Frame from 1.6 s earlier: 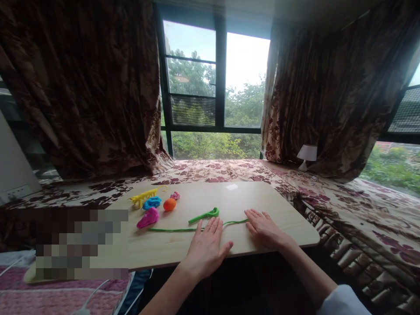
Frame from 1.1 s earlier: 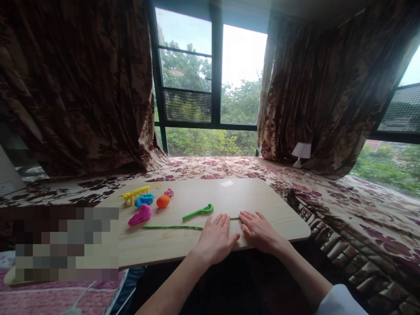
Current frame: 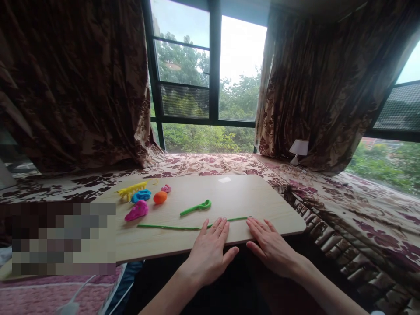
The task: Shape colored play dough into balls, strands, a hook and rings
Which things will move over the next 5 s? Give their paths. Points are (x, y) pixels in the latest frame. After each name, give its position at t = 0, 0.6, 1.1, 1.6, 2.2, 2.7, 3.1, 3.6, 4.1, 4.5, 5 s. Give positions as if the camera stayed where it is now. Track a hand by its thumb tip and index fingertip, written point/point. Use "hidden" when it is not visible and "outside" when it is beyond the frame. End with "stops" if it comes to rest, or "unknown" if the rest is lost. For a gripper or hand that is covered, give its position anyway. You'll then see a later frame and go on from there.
long green play dough strand: (195, 229) (195, 230) (195, 228) (194, 228) (193, 231) (190, 234) (184, 236) (202, 230) (199, 228) (201, 231) (200, 228)
left hand: (237, 249)/(233, 225) (236, 246)/(233, 224) (237, 242)/(233, 222) (237, 240)/(231, 221) (236, 244)/(233, 220) (232, 236)/(227, 218) (222, 233)/(218, 214) (174, 229)/(175, 235) (182, 234)/(185, 218) (201, 249)/(199, 225) (202, 249)/(198, 226)
right hand: (250, 244)/(246, 222) (251, 227)/(244, 212) (258, 227)/(246, 210) (254, 226)/(241, 211) (255, 231)/(242, 215) (235, 229)/(233, 216) (241, 231)/(235, 220) (247, 219)/(246, 223) (241, 220)/(234, 210) (213, 253)/(211, 228) (214, 263)/(213, 228)

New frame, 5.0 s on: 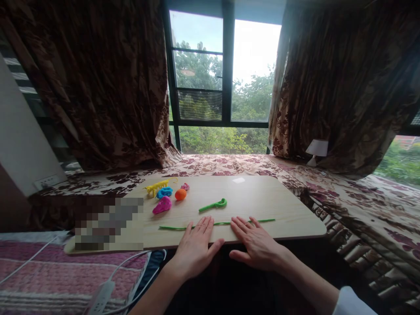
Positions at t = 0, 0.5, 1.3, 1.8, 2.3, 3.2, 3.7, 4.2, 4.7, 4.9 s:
long green play dough strand: (219, 224) (216, 226) (216, 224) (216, 225) (219, 221) (214, 225) (209, 224) (206, 226) (202, 225) (202, 225)
short green play dough piece: hidden hidden hidden hidden hidden hidden hidden hidden (255, 203) (245, 217)
left hand: (221, 244)/(216, 222) (182, 249)/(179, 227) (185, 242)/(179, 223) (186, 237)/(179, 221) (218, 235)/(214, 214) (248, 218)/(249, 221) (245, 216)/(247, 220) (248, 217)/(249, 222) (244, 216)/(248, 205) (241, 219)/(239, 209)
right hand: (233, 258)/(230, 225) (252, 252)/(250, 220) (257, 257)/(250, 218) (264, 261)/(252, 219) (247, 262)/(239, 215) (270, 221)/(266, 218) (262, 217)/(257, 214) (252, 215)/(252, 220) (271, 197)/(267, 194) (262, 203)/(258, 199)

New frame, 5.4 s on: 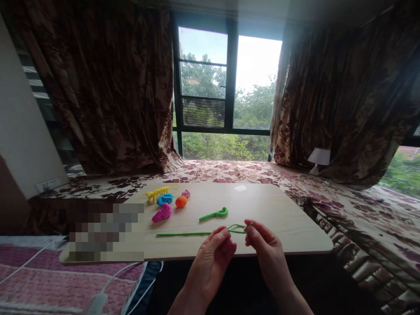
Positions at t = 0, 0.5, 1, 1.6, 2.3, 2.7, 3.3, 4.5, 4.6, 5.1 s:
short green play dough piece: (236, 229) (234, 242) (234, 247) (234, 248) (234, 251) (235, 249) (234, 250) (233, 249) (233, 249) (232, 246)
left hand: (227, 235)/(225, 228) (225, 235)/(225, 222) (228, 236)/(231, 233) (233, 241)/(236, 234) (233, 237)/(239, 242) (231, 237)/(234, 248) (232, 241)/(237, 245) (230, 239)/(234, 238) (230, 239)/(235, 237) (229, 237)/(232, 239)
right hand: (252, 229)/(247, 221) (244, 234)/(241, 223) (242, 239)/(236, 239) (241, 244)/(234, 241) (241, 243)/(234, 247) (244, 242)/(235, 236) (241, 245)/(234, 240) (239, 242)/(234, 241) (239, 242)/(234, 243) (240, 242)/(235, 233)

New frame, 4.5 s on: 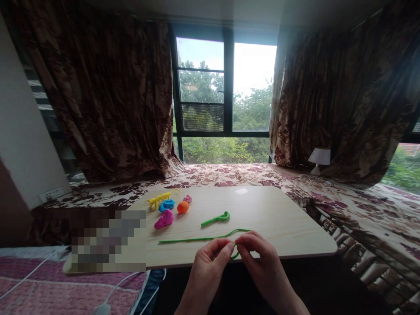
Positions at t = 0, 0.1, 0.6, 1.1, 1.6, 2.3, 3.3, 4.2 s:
right hand: (241, 247)/(236, 246) (241, 246)/(236, 247) (243, 247)/(237, 238) (245, 244)/(239, 236) (242, 245)/(236, 243) (241, 246)/(237, 245) (239, 248)/(235, 249) (241, 247)/(236, 246)

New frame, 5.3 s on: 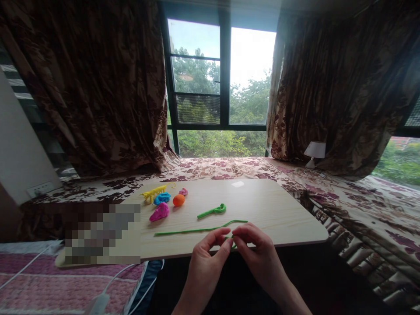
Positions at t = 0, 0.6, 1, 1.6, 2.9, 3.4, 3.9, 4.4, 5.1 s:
short green play dough piece: (234, 245) (233, 240) (232, 249) (219, 228) stops
left hand: (230, 240)/(230, 230) (229, 237)/(231, 234) (230, 240)/(234, 236) (216, 225)/(219, 227) stops
right hand: (238, 238)/(234, 236) (239, 236)/(233, 231) (236, 238)/(231, 237) (225, 220)/(222, 219) (221, 226)/(220, 224) (222, 225)/(220, 223) stops

